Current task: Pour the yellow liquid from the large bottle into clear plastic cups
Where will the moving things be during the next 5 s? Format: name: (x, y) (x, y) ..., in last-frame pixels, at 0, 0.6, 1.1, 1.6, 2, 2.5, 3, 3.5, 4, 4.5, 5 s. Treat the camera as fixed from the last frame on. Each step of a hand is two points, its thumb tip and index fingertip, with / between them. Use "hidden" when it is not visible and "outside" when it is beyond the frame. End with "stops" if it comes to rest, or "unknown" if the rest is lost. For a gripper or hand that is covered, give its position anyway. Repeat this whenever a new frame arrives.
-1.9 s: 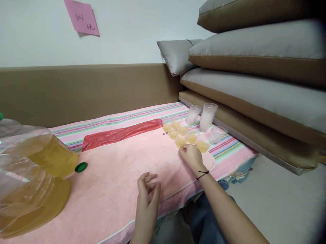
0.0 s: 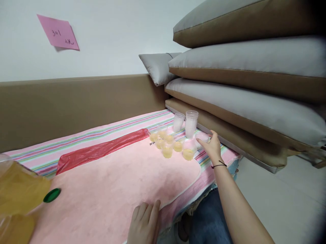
clear plastic cup: (201, 142) (199, 131) (140, 192) (135, 202) (134, 203) (137, 203) (127, 204) (125, 206) (133, 202) (139, 181) (139, 181)
clear plastic cup: (203, 140) (201, 128) (140, 183) (134, 196) (134, 197) (138, 188) (145, 177) (147, 178) (142, 190) (179, 143) (204, 144)
left hand: (155, 213)/(161, 203) (152, 211)/(154, 199) (140, 205)/(119, 188) (135, 207)/(111, 189) (136, 208)/(110, 191) (142, 214)/(115, 193) (133, 207)/(102, 200) (133, 208)/(99, 203) (134, 214)/(117, 211) (140, 212)/(126, 202) (138, 208)/(133, 194)
right hand: (197, 138)/(209, 130) (196, 131)/(212, 118) (144, 180)/(146, 158) (135, 204)/(135, 168) (134, 209)/(134, 169) (146, 193)/(145, 157) (142, 182)/(145, 155) (140, 187)/(143, 160) (135, 218)/(129, 181) (177, 151)/(189, 126) (205, 146)/(212, 129)

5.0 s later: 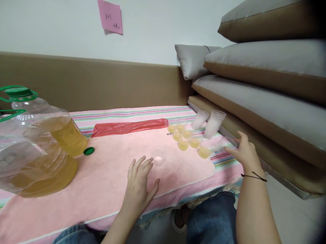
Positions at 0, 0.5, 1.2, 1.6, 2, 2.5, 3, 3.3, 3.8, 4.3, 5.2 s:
large uncapped bottle of yellow liquid: (33, 165) (33, 165) (33, 165) (33, 165) (33, 165) (33, 165) (33, 165) (33, 165) (33, 165) (40, 168) (57, 176)
clear plastic cup: (158, 157) (158, 157) (158, 157) (158, 158) (154, 163) (154, 166) stops
left hand: (154, 176)/(154, 164) (154, 176)/(153, 161) (152, 171)/(143, 160) (151, 170)/(142, 159) (145, 172)/(136, 162) (139, 174)/(132, 165) (112, 178)/(111, 173) (47, 196)/(40, 191) outside outside outside
right hand: (224, 147)/(237, 132) (236, 138)/(237, 130) (172, 156)/(169, 152) (168, 159)/(164, 153) (165, 164)/(160, 159) (168, 162)/(164, 160) (172, 154)/(172, 152) (138, 169)/(138, 168) (58, 175)/(60, 160) unknown

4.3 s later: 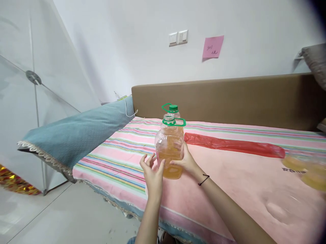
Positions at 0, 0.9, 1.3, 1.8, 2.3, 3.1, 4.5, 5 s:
large uncapped bottle of yellow liquid: (181, 149) (212, 163) outside hidden hidden hidden hidden hidden
left hand: (163, 159)/(148, 155) (191, 176)/(174, 156) (274, 229)/(237, 181) unknown

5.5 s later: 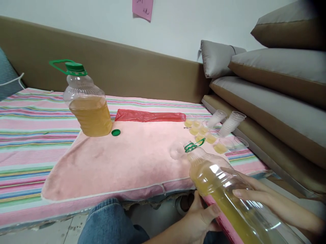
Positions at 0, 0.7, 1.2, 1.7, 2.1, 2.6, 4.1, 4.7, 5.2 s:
large uncapped bottle of yellow liquid: (230, 198) (229, 196) (228, 194) (229, 194) (230, 194) (230, 194) (230, 193) (230, 193) (229, 190)
left hand: (221, 209)/(216, 188) (220, 206)/(216, 187) (219, 204)/(216, 188) (220, 205)/(218, 188) (221, 205)/(218, 188) (221, 204)/(218, 187) (220, 205)/(217, 186) (220, 204)/(217, 186) (219, 202)/(212, 180)
right hand: (230, 186)/(217, 168) (228, 183)/(217, 167) (228, 183)/(217, 167) (229, 184)/(219, 166) (230, 184)/(220, 166) (231, 184)/(219, 166) (232, 184)/(220, 166) (231, 183)/(219, 166) (231, 180)/(220, 161)

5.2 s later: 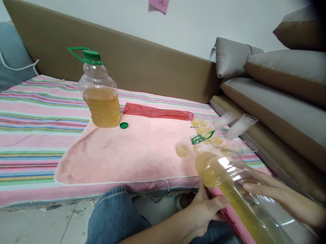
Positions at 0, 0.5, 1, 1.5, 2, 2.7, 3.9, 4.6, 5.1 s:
large uncapped bottle of yellow liquid: (237, 191) (236, 189) (168, 142) (111, 131) (106, 131) (95, 126) stops
clear plastic cup: (183, 148) (183, 148) (183, 148) (183, 148) (183, 148) (183, 148) (221, 146) stops
left hand: (230, 201)/(219, 180) (225, 211)/(204, 162) (109, 151)/(115, 148) (80, 171)/(77, 171) (109, 165)/(103, 165) (176, 154)/(171, 150) (204, 156)/(197, 150) (204, 156)/(199, 152) (203, 156)/(199, 153)
right hand: (241, 181)/(228, 161) (243, 192)/(238, 153) (167, 169)/(183, 125) (99, 142)/(114, 116) (98, 142)/(116, 114) (191, 151)/(190, 143) (221, 145)/(224, 143) (217, 144)/(221, 143) (215, 146)/(220, 145)

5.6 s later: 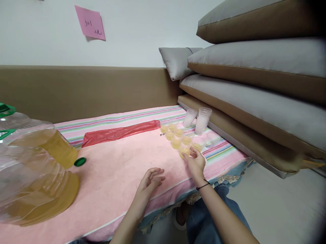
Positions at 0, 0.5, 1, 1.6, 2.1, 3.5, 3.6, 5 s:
large uncapped bottle of yellow liquid: (34, 186) (34, 186) (34, 186) (34, 186) (34, 186) (34, 186) (34, 186) (72, 167)
clear plastic cup: (209, 138) (209, 138) (209, 138) (220, 136) (147, 170) hidden hidden hidden
left hand: (161, 175)/(160, 171) (163, 176)/(162, 172) (157, 182)/(152, 174) (137, 182)/(137, 179) (118, 185)/(120, 183) outside outside outside
right hand: (184, 152)/(189, 147) (185, 156)/(193, 152) (213, 142)/(223, 139) (213, 138)/(228, 135) (149, 174)/(150, 161) (70, 202)/(75, 189) (55, 208)/(66, 183) (33, 216)/(67, 158)

